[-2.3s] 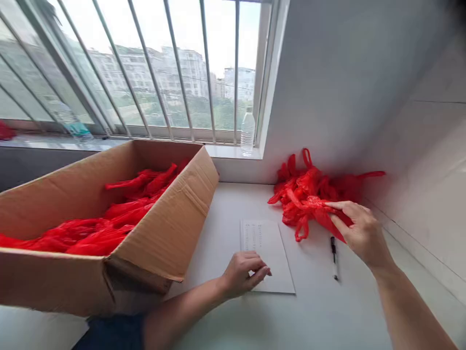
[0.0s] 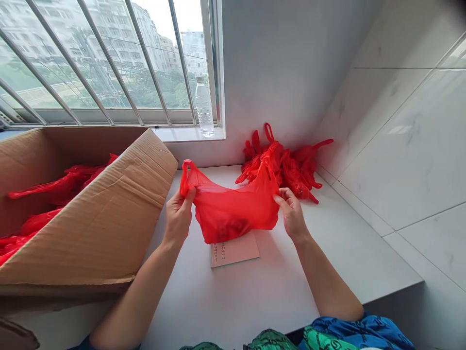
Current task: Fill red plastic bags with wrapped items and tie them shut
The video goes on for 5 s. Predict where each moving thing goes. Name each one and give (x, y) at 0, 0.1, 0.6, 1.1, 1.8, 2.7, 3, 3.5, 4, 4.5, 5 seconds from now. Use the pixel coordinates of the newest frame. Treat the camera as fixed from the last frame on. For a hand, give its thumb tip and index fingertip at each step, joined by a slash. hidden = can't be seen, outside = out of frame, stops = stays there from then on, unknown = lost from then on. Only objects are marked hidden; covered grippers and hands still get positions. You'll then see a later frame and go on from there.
red plastic bag of small candies: (233, 212) (234, 213) (234, 234) (238, 227) (237, 228) stops
small dark red and white candy packet: hidden hidden hidden hidden (233, 225) (235, 224) (236, 224) (233, 213) (233, 228) (238, 226) (243, 222)
left hand: (194, 189)/(199, 191) (197, 196)/(198, 196) (215, 232)/(219, 238) (229, 233)/(221, 233) (222, 227)/(221, 224) (228, 215)/(224, 223) (227, 215)/(224, 223) (226, 214)/(229, 209) (229, 217)/(227, 208) (230, 222)/(228, 233) (220, 221)/(221, 225)
right hand: (275, 195)/(276, 195) (288, 195)/(292, 189) (253, 236)/(247, 218) unknown

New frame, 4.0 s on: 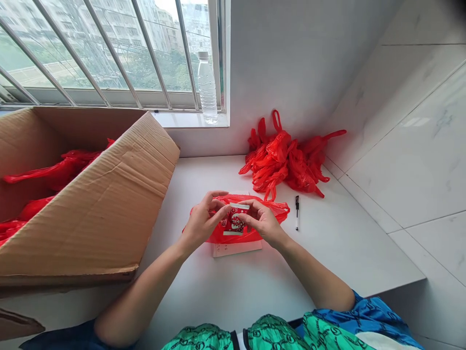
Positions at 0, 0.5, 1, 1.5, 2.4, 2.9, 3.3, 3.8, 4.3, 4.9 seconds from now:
red plastic bag of small candies: (236, 226) (236, 226) (237, 223) (236, 222) (236, 221) (239, 223) (239, 224) (242, 221) (246, 211) (234, 218)
small dark red and white candy packet: (236, 220) (240, 219) (245, 214) (242, 210) hidden hidden hidden hidden hidden hidden
left hand: (232, 209)/(230, 200) (233, 214)/(230, 225) (221, 212)/(222, 216) (226, 223)/(225, 211) (228, 211)/(230, 200) (227, 228)/(225, 229) (228, 223)/(228, 220) (208, 214)/(201, 198) (183, 165)/(180, 168) (229, 178)/(238, 165)
right hand: (240, 214)/(238, 206) (250, 205)/(251, 214) (252, 206)/(252, 209) (247, 217)/(242, 213) (249, 207)/(245, 217) (256, 226)/(253, 217) (249, 216)/(246, 210) (285, 209)/(288, 197) (307, 146)/(297, 153) (233, 184)/(228, 159)

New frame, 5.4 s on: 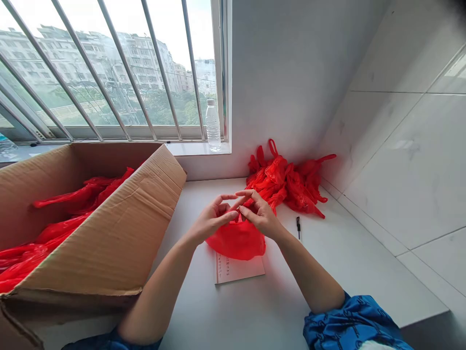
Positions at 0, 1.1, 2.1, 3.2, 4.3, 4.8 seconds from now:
red plastic bag of small candies: (237, 236) (235, 234) (236, 243) outside outside hidden
left hand: (236, 210)/(237, 201) (212, 211)/(213, 207) (236, 241)/(237, 225) outside outside unknown
right hand: (241, 207)/(236, 197) (261, 244)/(260, 215) (235, 248)/(236, 223) (262, 256)/(259, 254) (259, 253)/(255, 253) (257, 239)/(255, 243)

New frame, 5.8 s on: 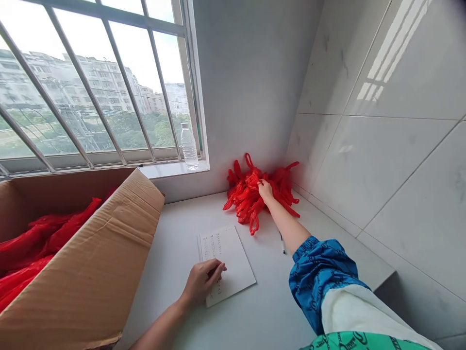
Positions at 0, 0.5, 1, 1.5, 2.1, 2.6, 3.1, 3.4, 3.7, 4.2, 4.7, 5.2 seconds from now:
red plastic bag with snack packet: (253, 183) (230, 246) (240, 247) (228, 253) (233, 246) (233, 242) (233, 254) (230, 254) (234, 255) (234, 253) stops
red snack packet with colorful print: hidden hidden hidden hidden hidden hidden (230, 249) (230, 249) (230, 247) (232, 250) (229, 233) (228, 231)
left hand: (223, 266)/(224, 275) (202, 247)/(202, 240) (240, 247)/(239, 236) (224, 239)/(224, 240) (228, 249)/(230, 234) (203, 233)/(207, 226) (225, 251)/(228, 258) (224, 258)/(209, 278) (225, 270)/(223, 243) (229, 264)/(223, 251) (223, 234)/(223, 235) (224, 239)/(225, 236)
right hand: (257, 181)/(256, 180) (245, 217)/(242, 221) (262, 221)/(252, 223) (242, 235)/(241, 232) (244, 243)/(244, 232) (269, 219)/(270, 210) (247, 277)/(238, 253) (246, 265)/(239, 245) (234, 246)/(231, 243) (232, 254)/(233, 242) (236, 221)/(237, 227) (237, 220)/(235, 223)

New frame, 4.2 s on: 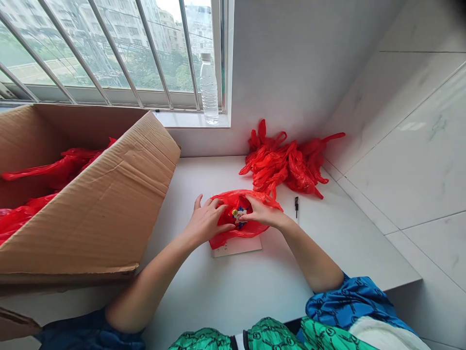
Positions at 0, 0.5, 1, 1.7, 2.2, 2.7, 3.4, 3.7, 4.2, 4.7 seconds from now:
red plastic bag with snack packet: (240, 218) (240, 216) (240, 218) (242, 219) (242, 219) (241, 221) (237, 216) (243, 215) (243, 207) (231, 197)
red snack packet with colorful print: (239, 215) (239, 201) (238, 197) (239, 195) (238, 196) (240, 197) (242, 213) (243, 212) (244, 212) hidden
left hand: (234, 225)/(229, 212) (232, 199)/(231, 199) (233, 204)/(234, 199) (235, 208)/(237, 198) (235, 207)/(236, 198) (234, 207)/(235, 198) (214, 210)/(212, 184) (219, 233)/(213, 200) (207, 211)/(212, 181) (199, 162)/(191, 139)
right hand: (238, 218)/(241, 206) (249, 189)/(248, 195) (250, 187)/(247, 189) (250, 186)/(246, 189) (250, 185)/(246, 188) (241, 202)/(240, 195) (249, 212)/(246, 197) (275, 193)/(275, 192) (289, 175)/(291, 178) (280, 154)/(273, 141)

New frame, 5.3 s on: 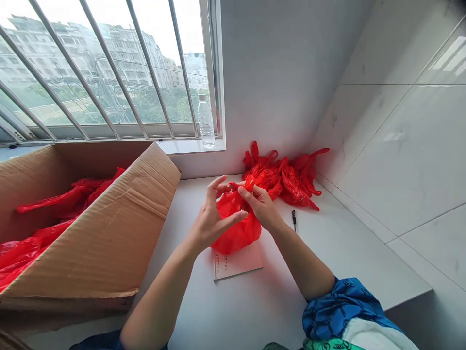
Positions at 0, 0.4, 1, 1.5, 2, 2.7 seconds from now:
red plastic bag with snack packet: (236, 226) (234, 229) (231, 234) (226, 232) (235, 236) (231, 239)
left hand: (242, 208)/(228, 178) (226, 198)/(232, 188) (229, 197)/(237, 198) (203, 199)/(199, 193) (233, 228)/(228, 214) (229, 234)/(226, 219)
right hand: (240, 188)/(230, 187) (242, 194)/(236, 198) (238, 209)/(239, 210) (264, 246)/(268, 245) (238, 246)/(234, 207) (229, 249)/(228, 218)

